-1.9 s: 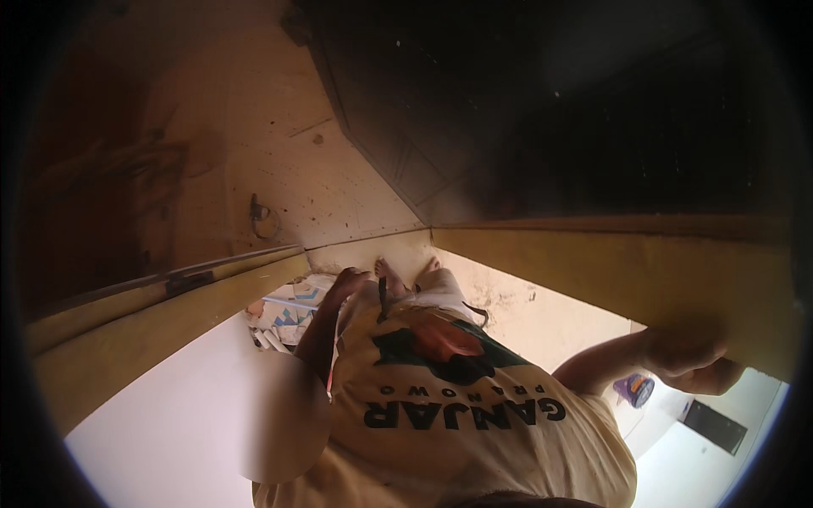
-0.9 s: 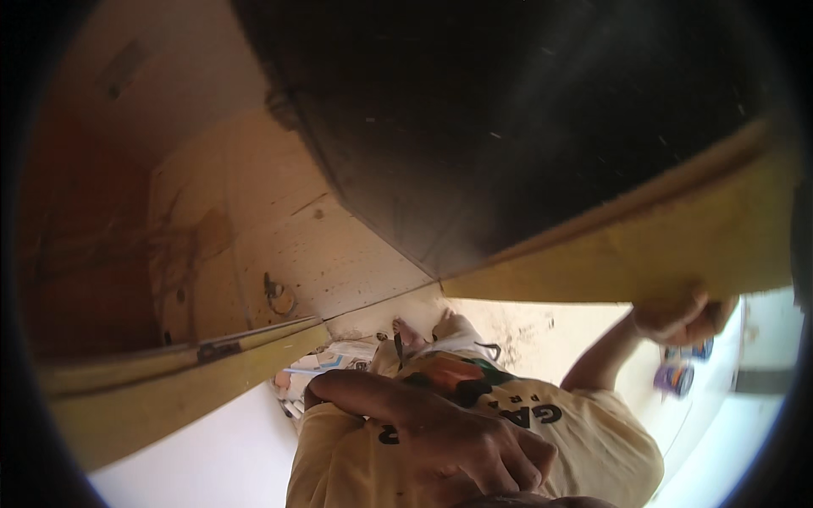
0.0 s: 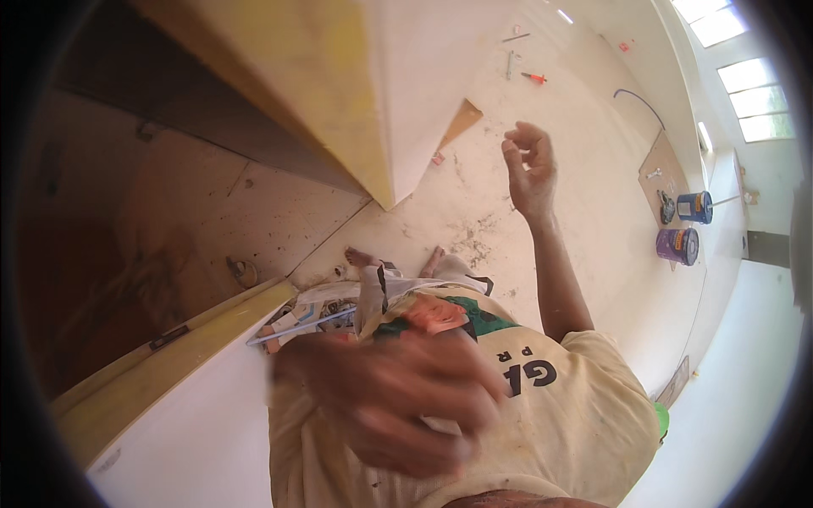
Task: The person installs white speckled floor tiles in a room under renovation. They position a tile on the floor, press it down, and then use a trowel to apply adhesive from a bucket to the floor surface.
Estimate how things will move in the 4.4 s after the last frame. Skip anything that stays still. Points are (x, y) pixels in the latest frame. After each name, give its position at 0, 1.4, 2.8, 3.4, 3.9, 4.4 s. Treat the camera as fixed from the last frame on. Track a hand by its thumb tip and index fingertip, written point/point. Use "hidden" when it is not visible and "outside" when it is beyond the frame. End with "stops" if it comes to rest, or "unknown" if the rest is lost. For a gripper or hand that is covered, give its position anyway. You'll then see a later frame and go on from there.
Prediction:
left hand: (453, 456)/(483, 450) (502, 157)/(496, 146) (479, 69)/(473, 76) (435, 8)/(434, 13) outside outside
right hand: (510, 143)/(519, 127) (516, 214)/(517, 213) (578, 42)/(577, 45) (511, 10)/(513, 13) outside outside

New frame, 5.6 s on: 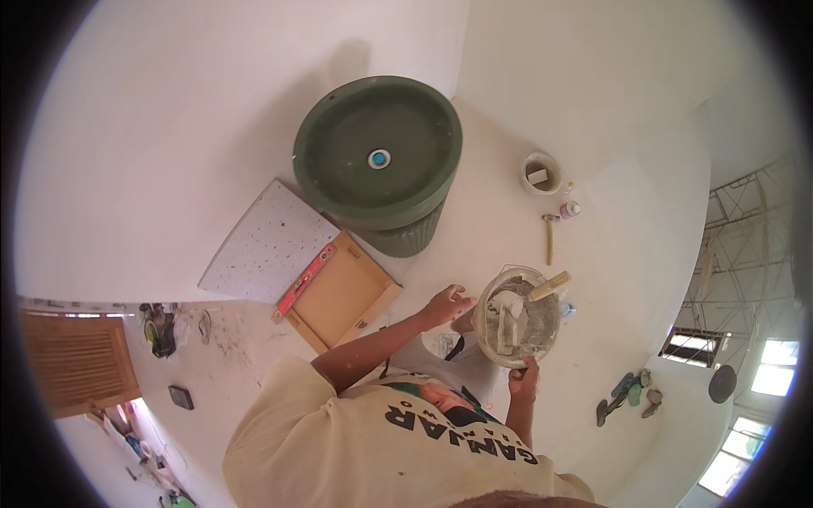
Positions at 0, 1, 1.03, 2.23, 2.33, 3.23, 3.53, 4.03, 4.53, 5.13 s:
mortar-stained gray bucket: (518, 317) (289, 418) (284, 418) (158, 383) (153, 376) (127, 299) (125, 277) (136, 253) (147, 244) (155, 240)
wooden-handled trowel: (526, 297) (281, 396) (276, 398) (150, 372) (145, 366) (124, 289) (122, 267) (137, 243) (151, 234) (159, 231)
flat plastic scraper: (506, 329) (285, 431) (280, 431) (166, 387) (160, 383) (140, 295) (146, 286) (155, 292) (156, 297) (162, 305)
left hand: (471, 303)/(461, 298) (276, 414)/(276, 405) (271, 416)/(271, 407) (163, 397)/(161, 395) (157, 390)/(155, 388) (124, 311)/(124, 307) (120, 285)/(120, 281) (128, 254)/(131, 249) (139, 238)/(140, 236) (146, 232)/(146, 230)
right hand: (526, 356)/(527, 353) (348, 406)/(357, 392) (338, 406)/(345, 392) (181, 388)/(183, 383) (173, 382)/(176, 376) (150, 302)/(155, 304) (155, 293)/(161, 295) (161, 300)/(168, 305) (162, 306)/(166, 312) (167, 312)/(170, 320)

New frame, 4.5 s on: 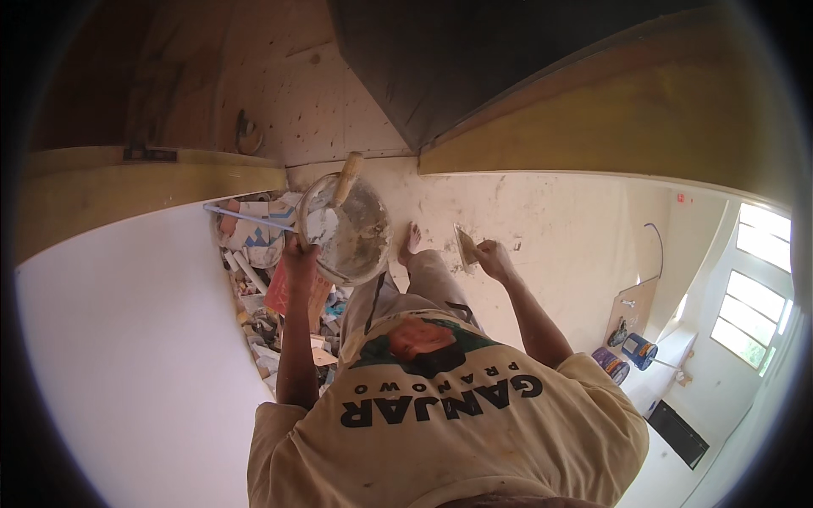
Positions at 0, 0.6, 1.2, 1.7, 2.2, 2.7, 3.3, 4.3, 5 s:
mortar-stained gray bucket: (344, 229) (342, 214) (353, 174) (351, 147) stops
wooden-handled trowel: (334, 207) (336, 192) (362, 155) (354, 127) (345, 128) stops
flat plastic scraper: (466, 248) (466, 252) (452, 225) (446, 210) (444, 215) stops
left hand: (315, 245)/(310, 243) (311, 226)/(309, 224) (328, 186)/(328, 178) (326, 169)/(325, 158) (388, 195)/(390, 184) (416, 179)/(424, 165) (418, 176)/(425, 161) (418, 170)/(420, 153) (420, 191)/(421, 182)
right hand: (475, 250)/(479, 253) (473, 256)/(480, 262) (464, 222)/(470, 223) (457, 210)/(458, 207) (454, 219)/(452, 217) (453, 227)/(452, 223) (457, 223)/(457, 219) (458, 219)/(459, 216) (451, 214)/(456, 215)

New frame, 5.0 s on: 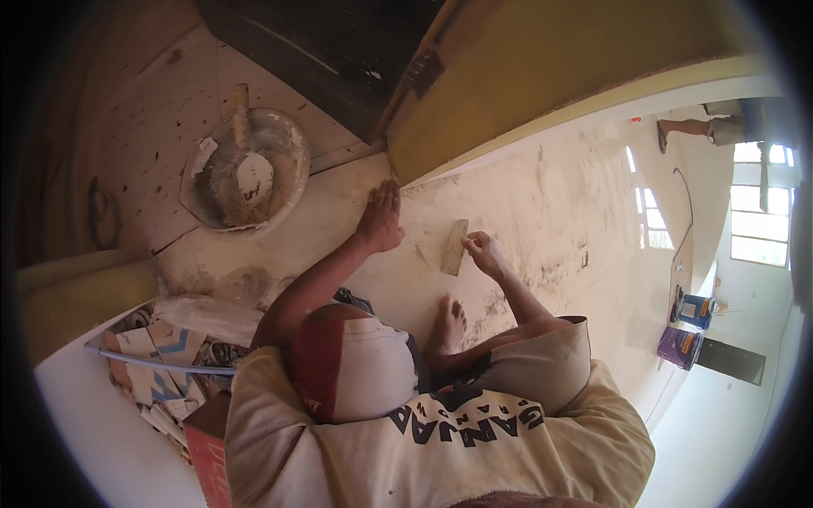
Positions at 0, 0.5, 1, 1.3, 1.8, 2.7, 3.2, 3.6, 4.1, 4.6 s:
mortar-stained gray bucket: (245, 170) (245, 170) (245, 170) (245, 170) (257, 171) (271, 178) (273, 179) (281, 180) stops
wooden-handled trowel: (246, 150) (246, 150) (246, 150) (246, 150) (246, 150) (336, 157) (347, 180) (336, 190) (334, 209) (340, 188)
left hand: (403, 213)/(398, 198) (406, 218)/(400, 199) (392, 201)/(391, 195) (252, 141)/(254, 130) (196, 166)/(193, 168) (210, 159)/(215, 155) (220, 156)/(224, 154) (230, 152)/(232, 148) (238, 145)/(238, 143) (237, 149)/(238, 147)
right hand: (465, 239)/(471, 239) (467, 240)/(472, 240) (470, 229)/(472, 228) (409, 194)/(409, 192) (275, 131)/(264, 120) (340, 173)/(338, 143) (351, 175)/(339, 161) (346, 193)/(336, 180) (338, 218)/(333, 202) (346, 198)/(344, 184)

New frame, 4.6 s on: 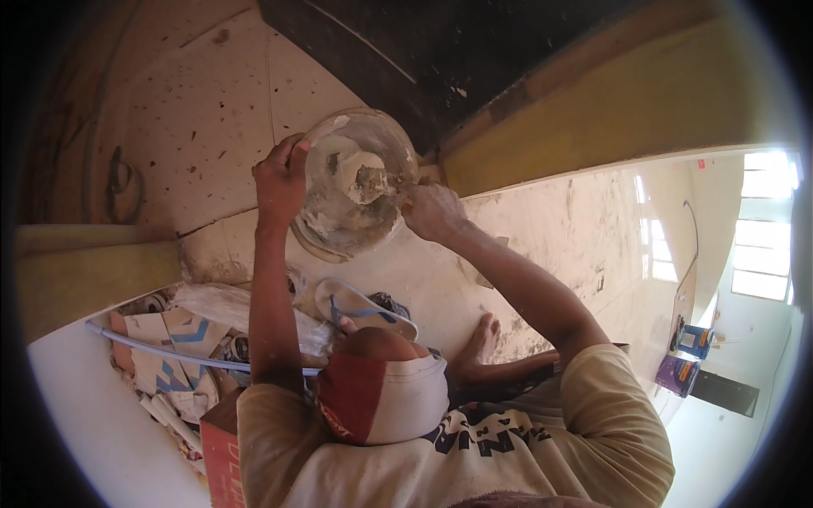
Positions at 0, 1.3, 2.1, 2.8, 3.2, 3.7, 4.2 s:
mortar-stained gray bucket: (353, 183) (351, 184) (320, 175) stops
wooden-handled trowel: (391, 192) (372, 185) (447, 226) (448, 219) stops
left hand: (306, 141)/(303, 139) (302, 147)/(299, 142) (250, 147)/(253, 146) (246, 151)/(250, 151) stops
right hand: (408, 206)/(406, 191) (375, 212)/(375, 200) (431, 248)/(430, 248) (434, 228)/(430, 235) (431, 229)/(426, 238) stops

